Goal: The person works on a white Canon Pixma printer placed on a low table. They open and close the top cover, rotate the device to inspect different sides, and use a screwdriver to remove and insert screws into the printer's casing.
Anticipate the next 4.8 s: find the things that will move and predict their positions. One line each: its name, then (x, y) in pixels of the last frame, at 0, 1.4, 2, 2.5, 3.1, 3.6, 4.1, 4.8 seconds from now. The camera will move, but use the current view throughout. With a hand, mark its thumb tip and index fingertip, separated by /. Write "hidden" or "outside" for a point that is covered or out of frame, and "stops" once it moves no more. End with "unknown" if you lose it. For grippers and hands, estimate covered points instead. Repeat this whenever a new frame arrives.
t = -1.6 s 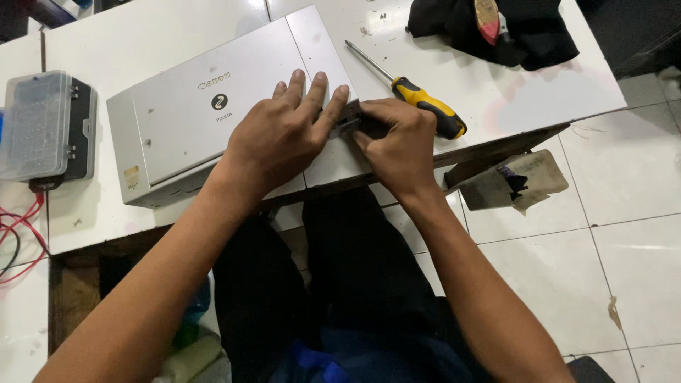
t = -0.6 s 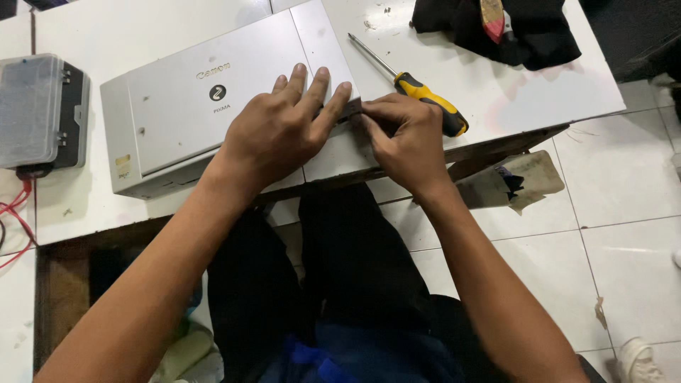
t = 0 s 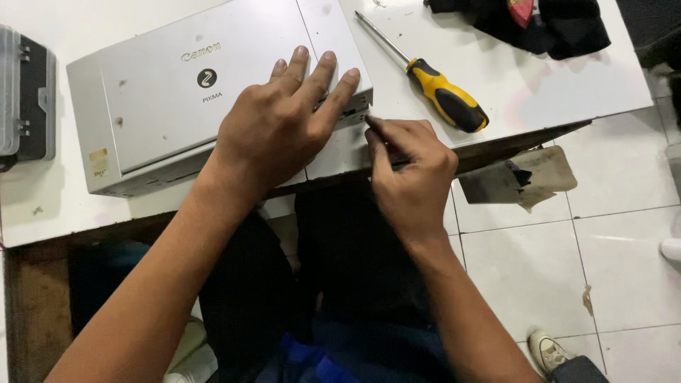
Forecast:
white Canon Pixma printer: (213, 87) (209, 85) (196, 79) (200, 81) (206, 80) (216, 78) (207, 75) (201, 76)
left hand: (319, 99)/(351, 79) (324, 103)/(353, 75) (132, 115)/(68, 69) (60, 156)/(80, 154) (76, 109)/(102, 161) (79, 87)/(81, 114) (310, 129)/(288, 67) (330, 71)/(343, 79)
right hand: (372, 137)/(368, 122) (381, 104)/(359, 81) (367, 86)/(361, 69) (319, 58)/(340, 57) (298, 38)/(362, 24) (326, 25)/(341, 49) (364, 74)/(346, 56) (331, 137)/(348, 79)

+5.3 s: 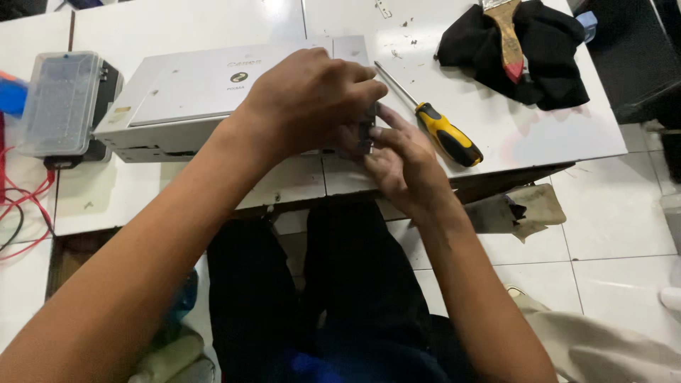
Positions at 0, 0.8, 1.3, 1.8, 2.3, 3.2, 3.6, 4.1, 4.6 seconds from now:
white Canon Pixma printer: (239, 98) (277, 86) (290, 72) (227, 24) (227, 86) (227, 103) (203, 90) (217, 103) (230, 121)
left hand: (358, 115)/(361, 105) (335, 188)/(326, 126) (272, 207)/(230, 96) (240, 205)/(205, 74) (233, 235)/(201, 143) (223, 283)/(267, 193) (244, 237)/(242, 161) (296, 214)/(268, 155) (270, 184)/(230, 124)
right hand: (374, 136)/(367, 108) (382, 115)/(321, 103) (328, 229)/(463, 55) (311, 257)/(339, 75) (272, 287)/(310, 169) (311, 331)/(337, 200) (263, 292)/(379, 151) (334, 163)/(322, 89) (333, 184)/(311, 130)

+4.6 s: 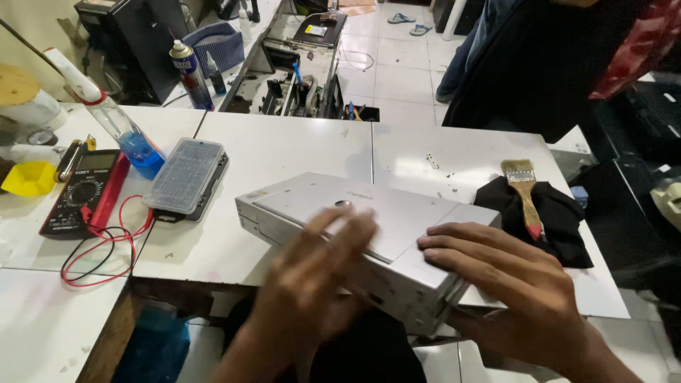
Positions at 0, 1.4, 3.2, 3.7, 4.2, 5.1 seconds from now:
white Canon Pixma printer: (367, 239) (355, 270) (343, 254) (341, 240) (332, 232) (341, 202)
left hand: (369, 283)/(374, 243) (181, 295)/(226, 269) unknown
right hand: (431, 297)/(431, 261) (446, 309)/(466, 255) (510, 344)/(498, 332) (470, 274)/(442, 259) (426, 251)/(419, 224) (435, 231)/(434, 212)

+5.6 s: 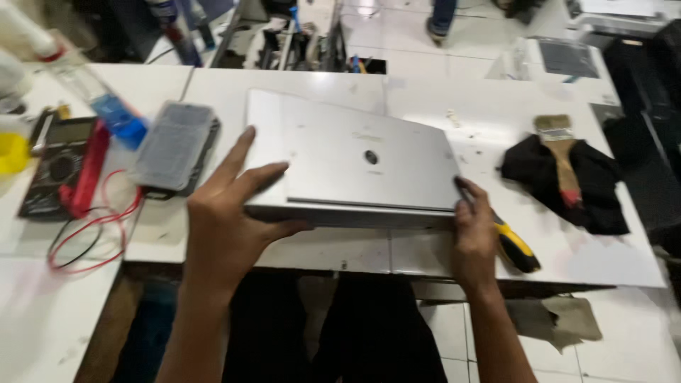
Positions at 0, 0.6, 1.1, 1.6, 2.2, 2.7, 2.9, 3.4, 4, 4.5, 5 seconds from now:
white Canon Pixma printer: (356, 165) (338, 182) stops
black and grey precision screwdriver: hidden hidden (573, 199) (651, 174) (457, 101) (442, 108) (439, 110) (453, 141) (443, 190) (494, 201) (456, 229)
tiny metal screw: hidden hidden hidden hidden hidden hidden hidden (411, 143) (401, 180) (378, 181) (355, 181)
left hand: (311, 231)/(284, 171) (279, 242)/(262, 186) (306, 239)/(288, 193) (406, 201)/(388, 172) (392, 176)/(385, 168) (391, 175)/(385, 170) (390, 176)/(386, 171) (387, 150)/(389, 148) (399, 191)/(400, 186) (343, 163)/(351, 163) (336, 181)/(340, 177)
right hand: (462, 210)/(459, 185) (396, 241)/(421, 190) (553, 202)/(572, 180) outside (449, 118)/(450, 111) (439, 123)/(440, 114) (438, 126)/(437, 120) (417, 149)/(417, 146) (411, 186)/(407, 181) (526, 174)/(469, 171) (482, 246)/(465, 225)

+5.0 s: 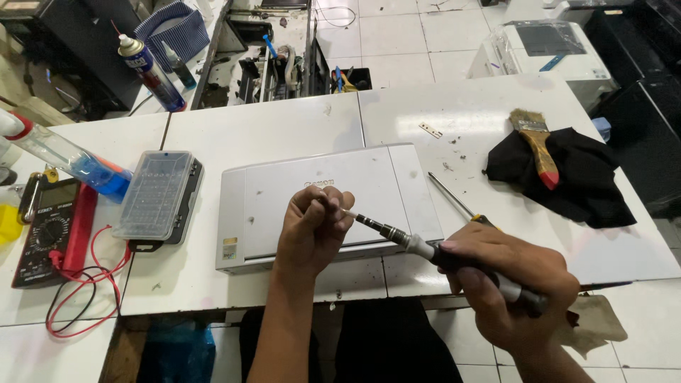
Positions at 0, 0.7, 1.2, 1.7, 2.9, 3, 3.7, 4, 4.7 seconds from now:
black and grey precision screwdriver: (438, 255) (465, 273) (414, 318) (412, 329) (420, 328) (421, 329) (416, 334) (417, 332) (449, 321)
tiny metal screw: (338, 207) (373, 241) (343, 284) (342, 299) (392, 281) (392, 281) (383, 288) (381, 287) (409, 261)
left hand: (319, 210)/(323, 204) (369, 253)/(370, 243) (336, 286)/(337, 279) (340, 308)/(342, 301) (396, 295)/(394, 284) (389, 287)/(395, 283) (383, 295)/(384, 291) (379, 291)/(381, 287) (388, 272)/(375, 232)
right hand: (466, 273)/(448, 249) (486, 285)/(467, 267) (437, 329)/(423, 312) (437, 344)/(421, 323) (434, 342)/(419, 322) (434, 342)/(420, 323) (422, 349)/(422, 332) (420, 347)/(423, 330) (454, 334)/(455, 315)

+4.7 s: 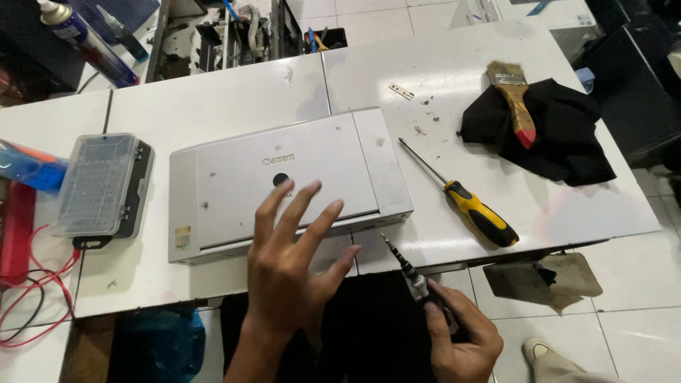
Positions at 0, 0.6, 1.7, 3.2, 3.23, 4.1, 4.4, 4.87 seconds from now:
black and grey precision screwdriver: (426, 295) (449, 272) (432, 262) (437, 258) (437, 257) (433, 262) (437, 261) (436, 248)
tiny metal screw: (383, 235) (408, 212) (405, 200) hidden hidden hidden hidden hidden
left hand: (356, 251)/(338, 209) (365, 231)/(348, 164) (352, 121)/(329, 112) stops
right hand: (431, 308)/(431, 288) (451, 285)/(452, 269) (429, 279)/(429, 254) (431, 271)/(438, 252) (433, 271)/(435, 254) (422, 267)/(430, 256) (411, 272)/(439, 250) (429, 254)/(428, 254)

